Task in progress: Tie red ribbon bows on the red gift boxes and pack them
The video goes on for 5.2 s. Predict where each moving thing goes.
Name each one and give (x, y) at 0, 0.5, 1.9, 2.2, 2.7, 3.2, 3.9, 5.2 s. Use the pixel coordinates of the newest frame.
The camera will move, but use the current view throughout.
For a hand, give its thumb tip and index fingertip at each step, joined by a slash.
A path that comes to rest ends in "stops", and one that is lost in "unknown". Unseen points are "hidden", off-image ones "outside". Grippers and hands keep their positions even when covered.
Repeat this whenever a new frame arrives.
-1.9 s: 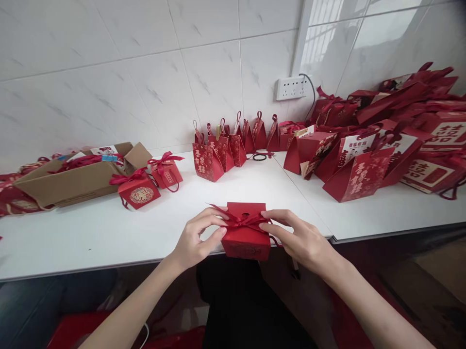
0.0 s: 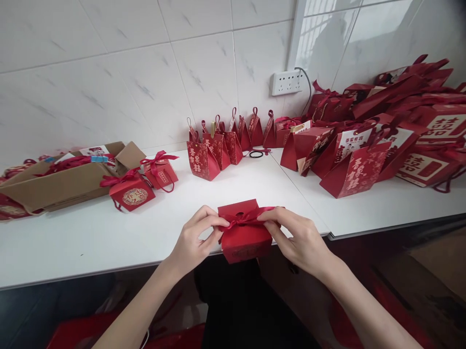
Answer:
left hand: (220, 226)/(229, 227) (224, 222)/(224, 233) (225, 226)/(218, 215) (225, 227)/(209, 221) (227, 231)/(242, 223) (226, 225)/(227, 221) (226, 226)/(220, 237) (241, 218)/(252, 212)
right hand: (269, 222)/(258, 224) (266, 222)/(253, 222) (244, 193)/(245, 195) (221, 216)/(220, 217) (221, 200)/(222, 204) (257, 227)/(263, 222) (260, 220)/(264, 225) (248, 187)/(256, 195)

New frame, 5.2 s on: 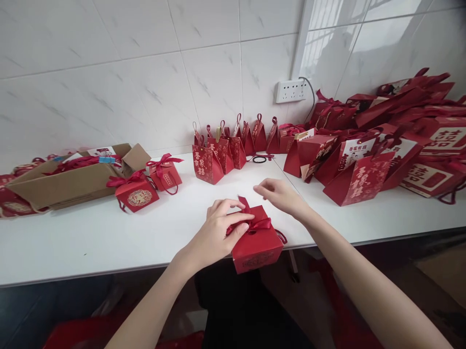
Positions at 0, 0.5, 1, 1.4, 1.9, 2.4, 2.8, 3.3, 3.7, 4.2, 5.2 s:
red gift box with ribbon bow: (255, 239) (254, 238) (254, 238) (255, 238) (254, 238) (252, 219) (255, 211) (255, 213) (251, 218) (250, 209) (248, 209)
left hand: (246, 223)/(256, 217) (224, 233)/(226, 226) (228, 224)/(222, 240) (232, 230)/(220, 247) (231, 226)/(225, 242) (223, 206)/(207, 189) (238, 205)/(237, 200) (245, 207)/(248, 223) (249, 262)/(248, 277) (240, 198)/(241, 193) (256, 228)/(255, 250)
right hand: (252, 191)/(260, 199) (267, 216)/(271, 229) (262, 209)/(260, 208) (266, 212)/(270, 214) (268, 212)/(278, 216) (301, 214)/(285, 213) (289, 199)/(284, 196) (270, 211)/(268, 206) (273, 224)/(271, 226) (276, 228)/(275, 230) (257, 206)/(250, 203)

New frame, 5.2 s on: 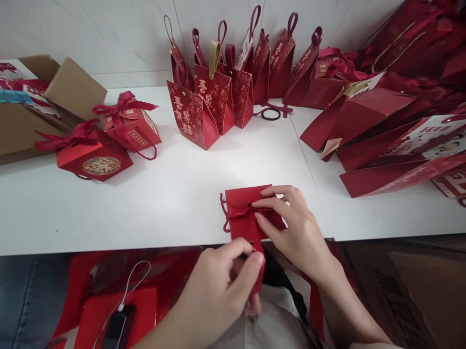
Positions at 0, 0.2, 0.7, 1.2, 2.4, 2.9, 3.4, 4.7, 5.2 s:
red gift box with ribbon bow: (250, 215) (252, 218) (253, 215) (254, 215) (256, 213) (255, 214) (255, 215) (256, 222) (255, 223)
left hand: (259, 251)/(254, 277) (265, 258)/(259, 284) (240, 212)/(226, 224) (242, 213)/(245, 216) (238, 200)/(238, 202) (247, 209)/(243, 202) (238, 199)/(239, 202) (241, 204)/(239, 205) (233, 218)/(230, 222)
right hand: (262, 212)/(254, 206) (259, 239)/(254, 221) (257, 242)/(251, 234) (256, 242)/(250, 234) (256, 239)/(250, 233) (256, 240)/(250, 233) (256, 240)/(251, 233) (264, 248)/(255, 242) (288, 209)/(286, 223)

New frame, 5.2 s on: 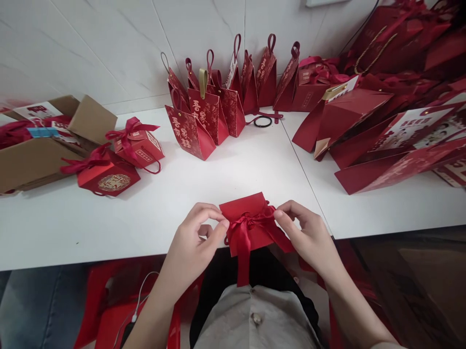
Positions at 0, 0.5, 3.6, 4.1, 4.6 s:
left hand: (226, 220)/(224, 225) (232, 221)/(228, 239) (247, 225)/(240, 220) (241, 220)/(222, 232) (225, 221)/(215, 239)
right hand: (277, 209)/(278, 223) (267, 204)/(274, 221) unknown

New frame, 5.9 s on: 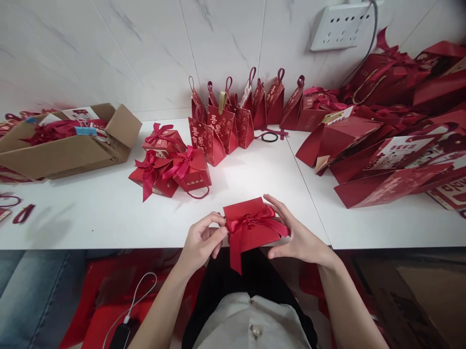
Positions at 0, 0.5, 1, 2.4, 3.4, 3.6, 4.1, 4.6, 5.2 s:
red gift box with ribbon bow: (250, 225) (252, 222) (257, 222) (304, 218) outside outside (380, 249) (349, 227) (351, 234)
left hand: (227, 226)/(224, 230) (231, 216)/(229, 203) (227, 217)/(227, 218) (277, 213)/(267, 224) outside outside (417, 253)/(411, 211) (366, 215)/(354, 208) (352, 222)/(360, 225)
right hand: (267, 255)/(265, 196) (258, 246)/(261, 193) (264, 241)/(277, 193) (301, 243)/(330, 194) unknown

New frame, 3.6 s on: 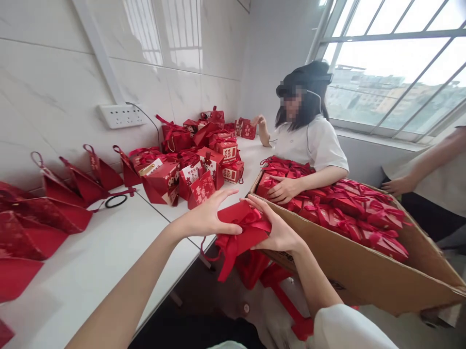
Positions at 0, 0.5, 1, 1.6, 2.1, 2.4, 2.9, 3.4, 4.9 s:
red gift box with ribbon bow: (242, 229) (203, 241) (194, 239) (197, 243) (196, 240) (193, 238) (190, 240) (189, 243) (263, 206)
left hand: (241, 230)/(237, 189) (207, 232)/(204, 209) (193, 225)/(192, 224) (194, 234)/(199, 232) (193, 243)/(200, 227) (190, 249)/(198, 225) (174, 247)/(171, 254) (174, 249)/(172, 260) (168, 262)/(165, 269)
right hand: (249, 252)/(246, 195) (217, 246)/(215, 215) (209, 220)/(206, 221) (207, 236)/(209, 233) (210, 246)/(212, 224) (215, 238)/(221, 226) (189, 281)/(213, 282) (207, 249)/(211, 267) (257, 219)/(289, 193)

